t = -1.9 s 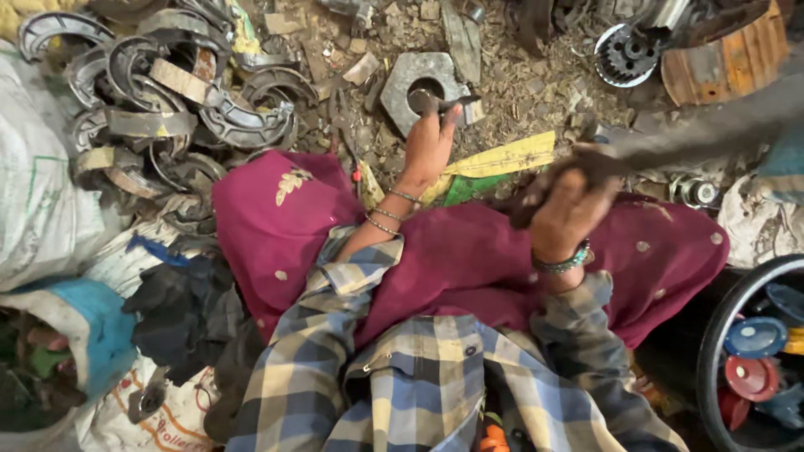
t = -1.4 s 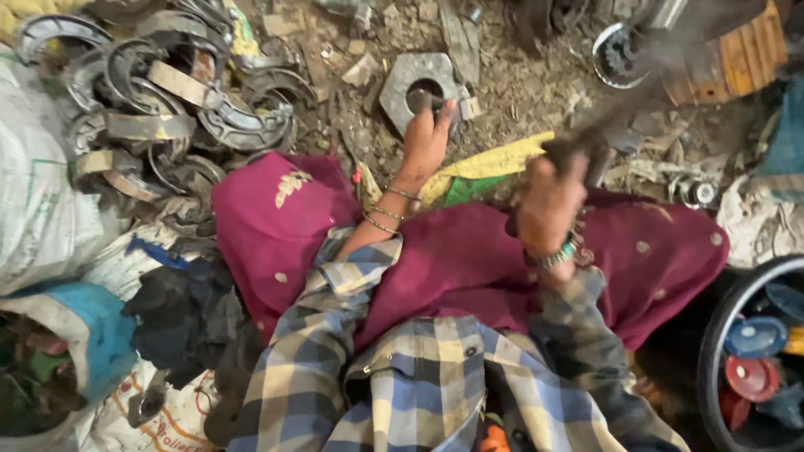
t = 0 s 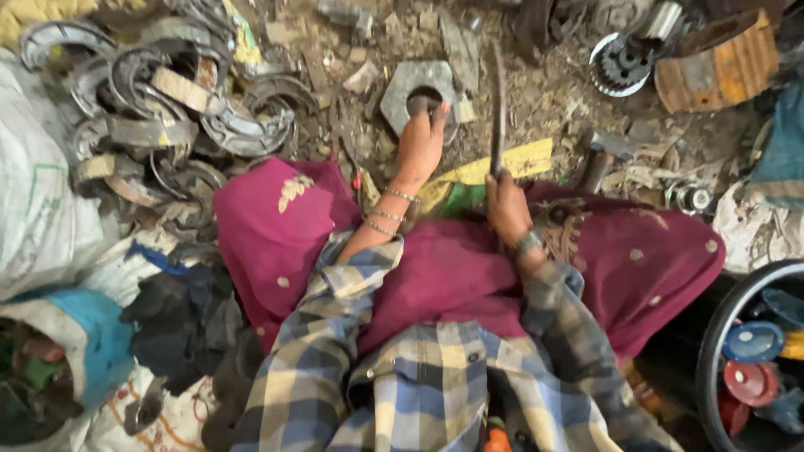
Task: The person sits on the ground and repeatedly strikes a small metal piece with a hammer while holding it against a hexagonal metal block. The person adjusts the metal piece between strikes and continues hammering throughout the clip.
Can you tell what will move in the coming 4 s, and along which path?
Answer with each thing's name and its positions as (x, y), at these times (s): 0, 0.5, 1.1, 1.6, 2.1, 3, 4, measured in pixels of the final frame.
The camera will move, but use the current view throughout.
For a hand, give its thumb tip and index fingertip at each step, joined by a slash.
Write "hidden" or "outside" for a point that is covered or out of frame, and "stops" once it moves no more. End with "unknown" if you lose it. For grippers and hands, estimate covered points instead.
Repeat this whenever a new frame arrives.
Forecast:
long curved metal blade: (498, 123) (490, 128) (504, 105) (498, 131) (481, 117) (666, 197) (484, 123)
curved metal brake shoe: (455, 112) (452, 107) (456, 112) (446, 108) (452, 111) (455, 116) (446, 97)
left hand: (448, 103)/(432, 104) (440, 100)/(424, 102) (447, 108)/(426, 107) (436, 99)/(426, 101) (437, 104)/(421, 105) (451, 114)/(429, 109) (448, 142)/(436, 128)
right hand: (486, 169)/(494, 165) (486, 175)/(494, 170) (492, 174)/(498, 170) (488, 175)/(499, 174) (477, 176)/(486, 171) (544, 182)/(540, 173) (471, 171)/(481, 172)

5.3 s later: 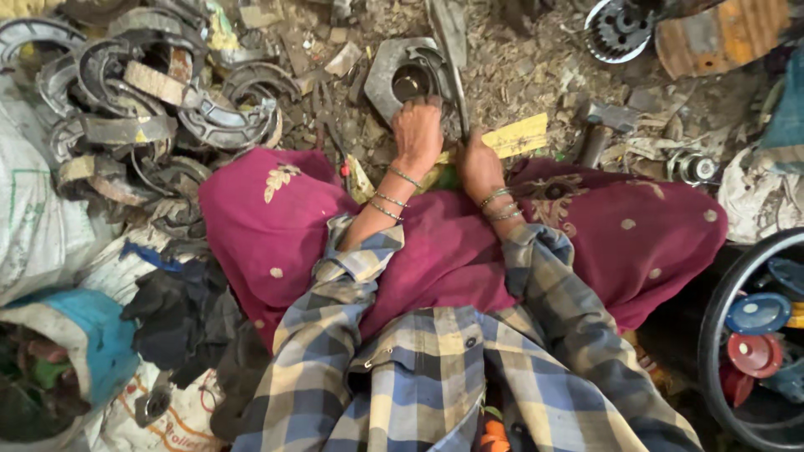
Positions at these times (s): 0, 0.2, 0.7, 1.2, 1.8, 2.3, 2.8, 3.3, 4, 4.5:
long curved metal blade: (456, 85) (511, 74) (484, 76) (469, 74) (459, 81) (475, 74) (516, 78) (483, 74) (436, 83) (501, 61)
curved metal brake shoe: (438, 73) (441, 80) (441, 79) (443, 83) (439, 86) (438, 80) (439, 79) (437, 88) (404, 69) (416, 53)
left hand: (431, 117)/(434, 108) (430, 116)/(432, 110) (430, 116)/(432, 115) (439, 115)/(438, 114) (432, 126)/(429, 100) (423, 123)/(428, 117) (429, 114)/(427, 113) (422, 118)/(416, 93) (380, 86)/(379, 50) (406, 76)/(391, 73)
right hand: (461, 138)/(479, 122) (472, 131)/(488, 119) (465, 134)/(480, 123) (458, 133)/(474, 129) (447, 134)/(464, 126) (462, 136)/(480, 128) (469, 132)/(488, 124) (462, 132)/(478, 132) (448, 146)/(461, 139) (472, 139)/(481, 125)

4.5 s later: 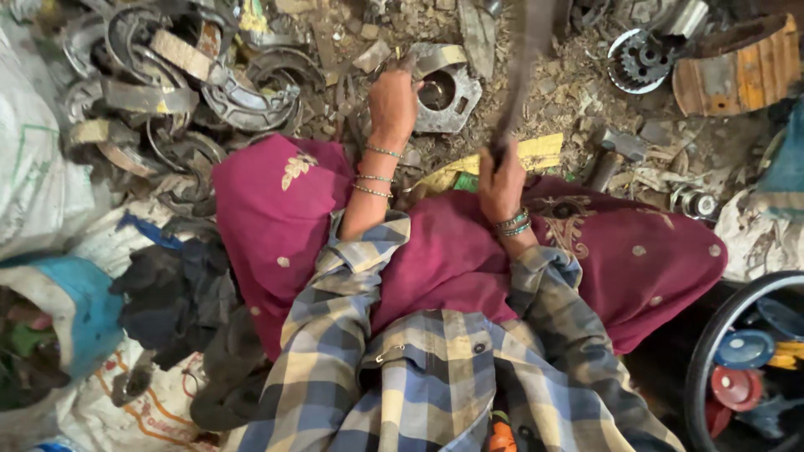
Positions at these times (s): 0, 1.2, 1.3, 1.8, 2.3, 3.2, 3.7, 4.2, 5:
long curved metal blade: (520, 78) (661, 135) (478, 74) (485, 70) (491, 74) (642, 109) (673, 153) (679, 142) (547, 74)
curved metal brake shoe: (437, 59) (447, 61) (445, 60) (447, 59) (447, 61) (445, 66) (448, 69) stops
left hand: (425, 80)/(410, 75) (431, 61)/(430, 56) (427, 62)/(428, 54) (430, 72)/(428, 69) (426, 66)/(426, 73) (423, 67)/(422, 74) (426, 76)/(423, 89) (426, 77)/(424, 81) (420, 80)/(421, 85)
right hand: (483, 151)/(493, 138) (528, 129)/(539, 119) (486, 138)/(499, 125) (491, 131)/(505, 125) (482, 144)/(498, 132) (521, 127)/(536, 116) (530, 131)/(541, 121) (546, 125)/(560, 116) (510, 137)/(529, 125)

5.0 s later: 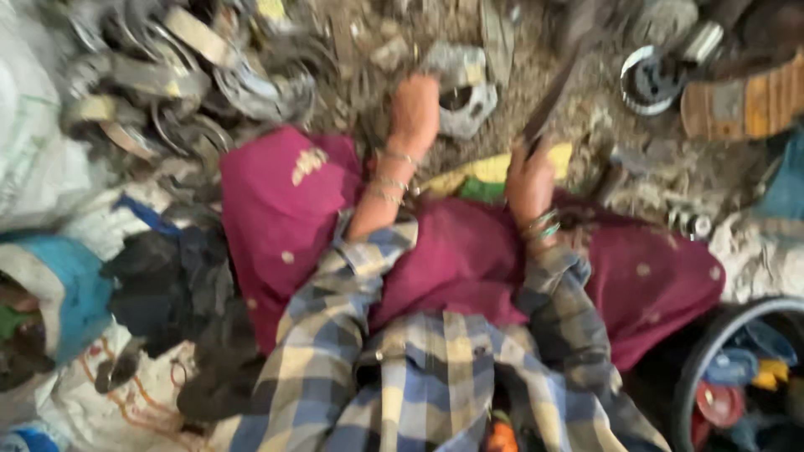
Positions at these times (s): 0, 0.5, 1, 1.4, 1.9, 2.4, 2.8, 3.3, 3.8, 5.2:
long curved metal blade: (558, 85) (550, 77) (548, 83) (509, 94) (519, 96) (524, 95) (511, 101) (507, 113) (508, 97) (525, 102)
curved metal brake shoe: (457, 75) (457, 80) (456, 95) (463, 96) (462, 96) (461, 97) (465, 99) (466, 96) (471, 96) (472, 103)
left hand: (431, 80)/(432, 85) (433, 77)/(430, 82) (427, 92)/(429, 96) (432, 94)/(432, 95) (437, 94)/(437, 97) (433, 93)/(434, 94) (436, 98)/(436, 102) (438, 100)/(439, 101) (442, 100)/(443, 103) (449, 111)/(462, 77)
right hand: (516, 145)/(535, 135) (509, 148)/(529, 135) (503, 156)/(520, 146) (492, 163)/(509, 151) (496, 167)/(507, 157) (498, 163)/(513, 152) (500, 166)/(513, 161) (494, 166)/(506, 159) (504, 167)/(521, 152) (500, 163)/(510, 165)

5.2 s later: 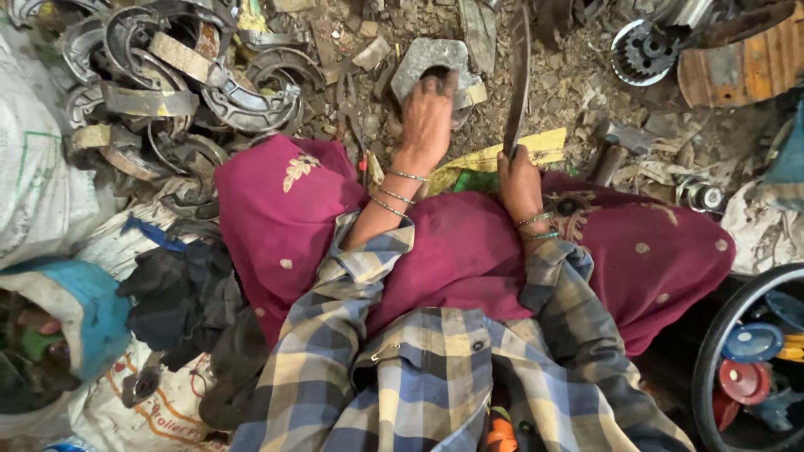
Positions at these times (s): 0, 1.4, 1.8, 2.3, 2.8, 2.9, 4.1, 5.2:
long curved metal blade: (519, 88) (508, 100) (507, 96) (558, 84) (598, 102) (671, 185) (491, 90) (499, 95)
left hand: (442, 104)/(452, 69) (465, 79)/(457, 67) (450, 76)/(441, 79) (452, 74)/(432, 91) (462, 83)/(440, 95) (463, 83)/(442, 96) (465, 78)/(446, 93) (468, 91)/(453, 93)
right hand: (499, 152)/(510, 153) (486, 158)/(496, 153) (483, 161)/(497, 156) (509, 163)/(529, 145) (520, 170)/(540, 152) (524, 174)/(545, 158) (492, 166)/(502, 149) (488, 174)/(505, 152)

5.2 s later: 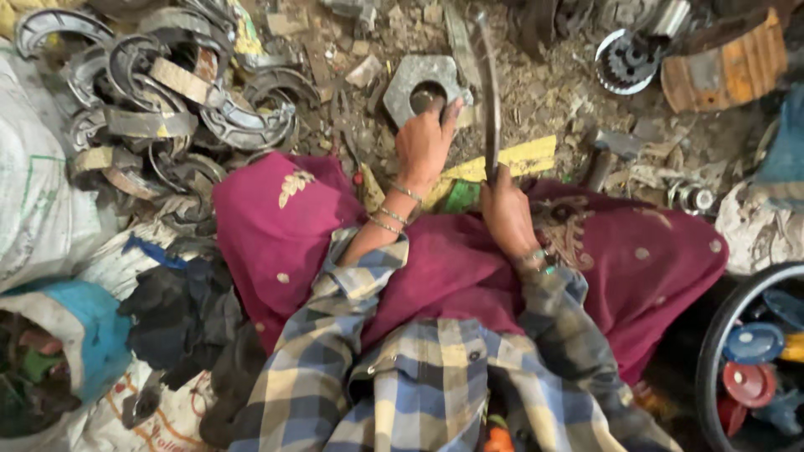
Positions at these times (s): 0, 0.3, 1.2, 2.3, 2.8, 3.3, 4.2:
long curved metal blade: (490, 107) (664, 148) (635, 110) (682, 194) (680, 210) (681, 193) (595, 100)
left hand: (459, 104)/(445, 106) (465, 107)/(448, 113) (465, 115)/(447, 113) (464, 111)/(444, 113) (462, 109)/(442, 110) (467, 111)/(441, 119) (464, 108)/(439, 126)
right hand: (483, 184)/(499, 161) (533, 174)/(555, 159) (544, 167)/(565, 153) (551, 176)/(576, 162) (553, 176)/(567, 169) (564, 175)/(585, 167) (528, 169)/(552, 158)

